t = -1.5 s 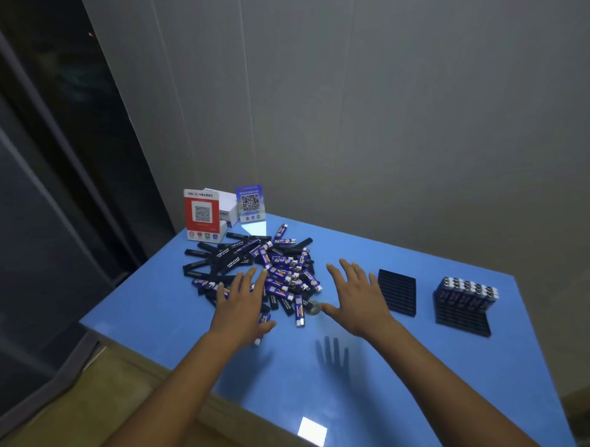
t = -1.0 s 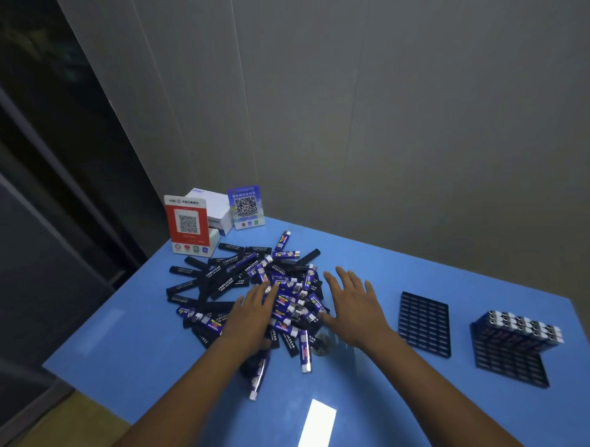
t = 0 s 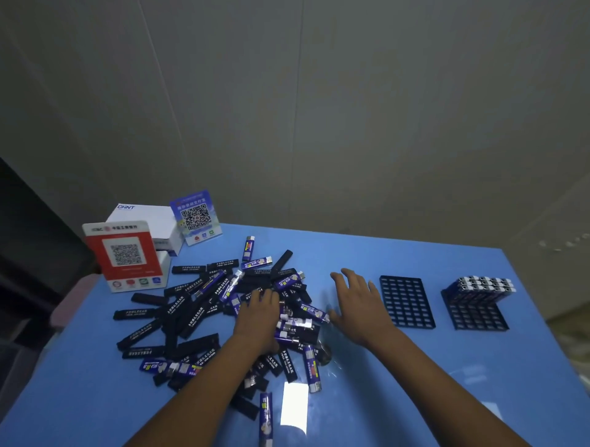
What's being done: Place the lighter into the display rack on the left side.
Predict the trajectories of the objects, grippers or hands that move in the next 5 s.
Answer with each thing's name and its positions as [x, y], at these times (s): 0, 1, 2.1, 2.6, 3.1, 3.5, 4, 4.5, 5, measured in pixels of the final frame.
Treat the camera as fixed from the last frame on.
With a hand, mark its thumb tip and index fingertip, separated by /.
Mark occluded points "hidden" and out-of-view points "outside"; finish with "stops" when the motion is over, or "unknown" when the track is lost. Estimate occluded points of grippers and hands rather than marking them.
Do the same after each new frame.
bunch of purple lighters: [279, 318] [267, 303] [407, 292] [471, 312] [469, 297] [460, 295] [452, 295] [451, 295] [457, 295]
purple lighter: hidden hidden hidden [475, 308] [506, 287] [500, 293] [483, 295] [479, 294] hidden
left hand: [276, 344]/[273, 293] [272, 317]/[271, 285] [410, 308]/[403, 252] [463, 323]/[462, 271] [465, 309]/[460, 265] [456, 306]/[447, 264] [448, 306]/[439, 265] [448, 308]/[438, 265] [453, 306]/[444, 265]
right hand: [328, 304]/[333, 271] [327, 298]/[329, 268] [425, 289]/[425, 283] [491, 304]/[496, 310] [517, 273]/[517, 278] [498, 290]/[501, 288] [484, 293]/[485, 291] [482, 295]/[488, 297] [480, 290]/[480, 288]

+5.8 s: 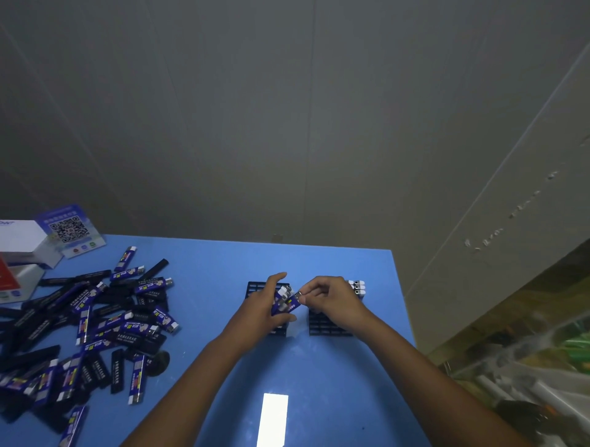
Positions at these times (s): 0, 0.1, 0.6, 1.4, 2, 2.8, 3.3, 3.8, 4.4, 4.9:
purple lighter: [291, 301] [294, 302] [333, 299] [326, 299] hidden hidden [327, 302] stops
purple lighter: hidden hidden hidden hidden hidden [296, 297] [320, 279] [340, 298] stops
left hand: [297, 315]/[286, 271] [295, 314]/[284, 271] [299, 315]/[287, 270] [301, 316]/[288, 270] [303, 316]/[294, 270] [307, 318]/[301, 268] [298, 316]/[290, 273] [304, 315]/[293, 271] [308, 320]/[293, 271] [308, 319]/[295, 271]
right hand: [300, 298]/[301, 296] [304, 295]/[306, 294] [341, 296]/[338, 293] [330, 296]/[333, 299] [322, 290]/[321, 290] [306, 291]/[304, 289] [334, 273]/[332, 270] [351, 298]/[346, 292] [347, 297]/[343, 294] [342, 292]/[344, 296]

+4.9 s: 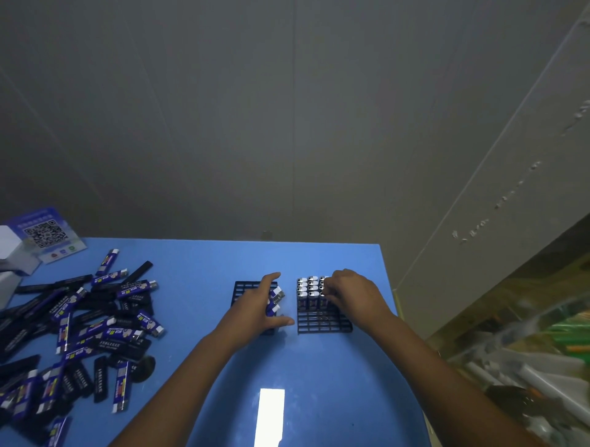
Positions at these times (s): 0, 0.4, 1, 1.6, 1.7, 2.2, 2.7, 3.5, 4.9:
bunch of purple lighters: [274, 301] [276, 301] [281, 303] [272, 307] [274, 307] [281, 306] [285, 306] [284, 305] [275, 313]
purple lighter: hidden hidden [287, 295] [315, 285] [317, 287] [337, 295] [337, 298] [335, 297] hidden
left hand: [295, 318]/[281, 270] [297, 317]/[283, 268] [303, 315]/[293, 265] [289, 315]/[280, 270] [291, 314]/[283, 269] [298, 313]/[290, 269] [302, 313]/[295, 271] [300, 313]/[294, 270] [292, 317]/[285, 274]
right hand: [329, 289]/[332, 293] [321, 290]/[322, 293] [291, 287]/[294, 284] [327, 269]/[321, 273] [324, 270]/[325, 276] [343, 295]/[342, 291] [346, 295]/[345, 290] [343, 293]/[342, 293] [327, 281]/[334, 284]

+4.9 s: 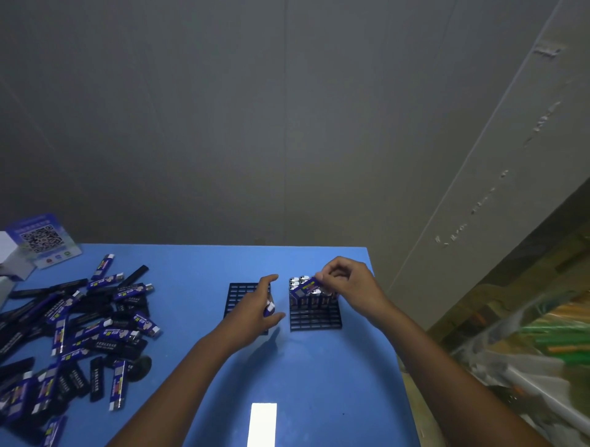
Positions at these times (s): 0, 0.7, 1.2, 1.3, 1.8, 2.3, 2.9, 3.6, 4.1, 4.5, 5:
purple lighter: [307, 287] [341, 292] [338, 293] [337, 294] [336, 293] hidden hidden hidden hidden hidden hidden
purple lighter: hidden hidden hidden hidden hidden hidden [264, 314] [299, 303] [296, 300] stops
left hand: [285, 311]/[278, 272] [302, 315]/[286, 269] [301, 313]/[285, 269] [301, 313]/[285, 269] [300, 314]/[284, 270] [294, 315]/[278, 268] [288, 326]/[271, 274] [246, 312]/[248, 276] [256, 304]/[254, 268] [260, 305]/[255, 266] [263, 309]/[256, 265]
right hand: [316, 276]/[324, 279] [348, 294]/[344, 287] [344, 295]/[341, 289] [343, 295]/[341, 289] [344, 296]/[343, 297] [318, 294]/[317, 291] [266, 314]/[269, 305] [307, 298]/[302, 294] [304, 299]/[301, 295] stops

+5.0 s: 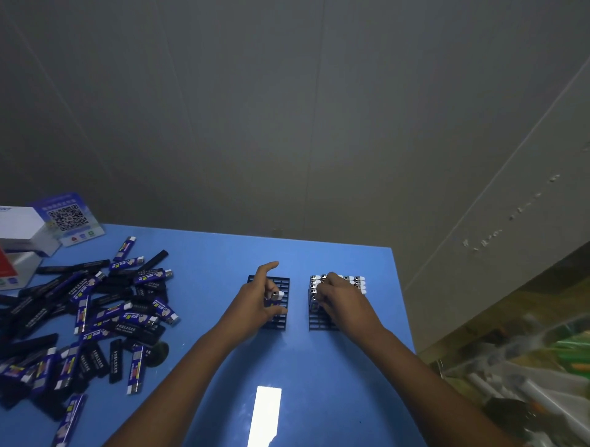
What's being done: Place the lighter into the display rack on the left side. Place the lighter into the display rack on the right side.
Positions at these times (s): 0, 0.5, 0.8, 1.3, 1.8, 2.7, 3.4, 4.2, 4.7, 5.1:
purple lighter: [276, 296] [287, 301] [296, 302] [325, 301] [330, 302] [328, 302] hidden hidden hidden hidden
left hand: [284, 307]/[279, 262] [299, 315]/[290, 264] [306, 318]/[298, 264] [304, 295]/[287, 257] [301, 300]/[279, 254] [296, 301]/[276, 259] [218, 328]/[194, 277] [11, 407]/outside [77, 365]/[57, 305] [84, 359]/[76, 297]
right hand: [324, 298]/[321, 299] [305, 295]/[305, 290] [302, 303]/[303, 298] [334, 298]/[333, 294] [338, 301]/[338, 299] [339, 301]/[338, 305] [253, 321]/[275, 272] [68, 375]/[102, 311] [116, 315]/[136, 273] [118, 304]/[140, 268]

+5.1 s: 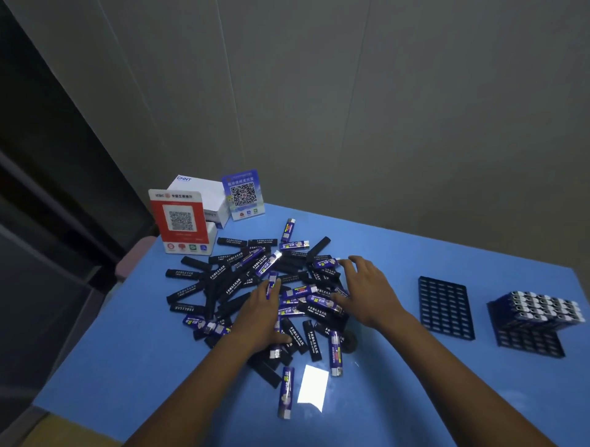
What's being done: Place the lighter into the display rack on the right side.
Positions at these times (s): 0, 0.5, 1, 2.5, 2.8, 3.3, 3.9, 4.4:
bunch of purple and black lighters: [297, 295] [297, 295] [302, 288] [320, 282] [359, 299] [434, 318] [487, 309] [538, 332]
left hand: [292, 335]/[277, 275] [290, 321]/[292, 265] [291, 310]/[297, 266] [318, 296]/[318, 261] [362, 316]/[357, 280] [429, 339]/[432, 300] [480, 329]/[481, 288] [531, 351]/[520, 304]
right hand: [330, 290]/[342, 257] [330, 288]/[343, 259] [336, 282]/[350, 259] [384, 298]/[394, 271] [426, 316]/[436, 287] [494, 333]/[502, 305] [555, 333]/[563, 314] [580, 332]/[580, 332]

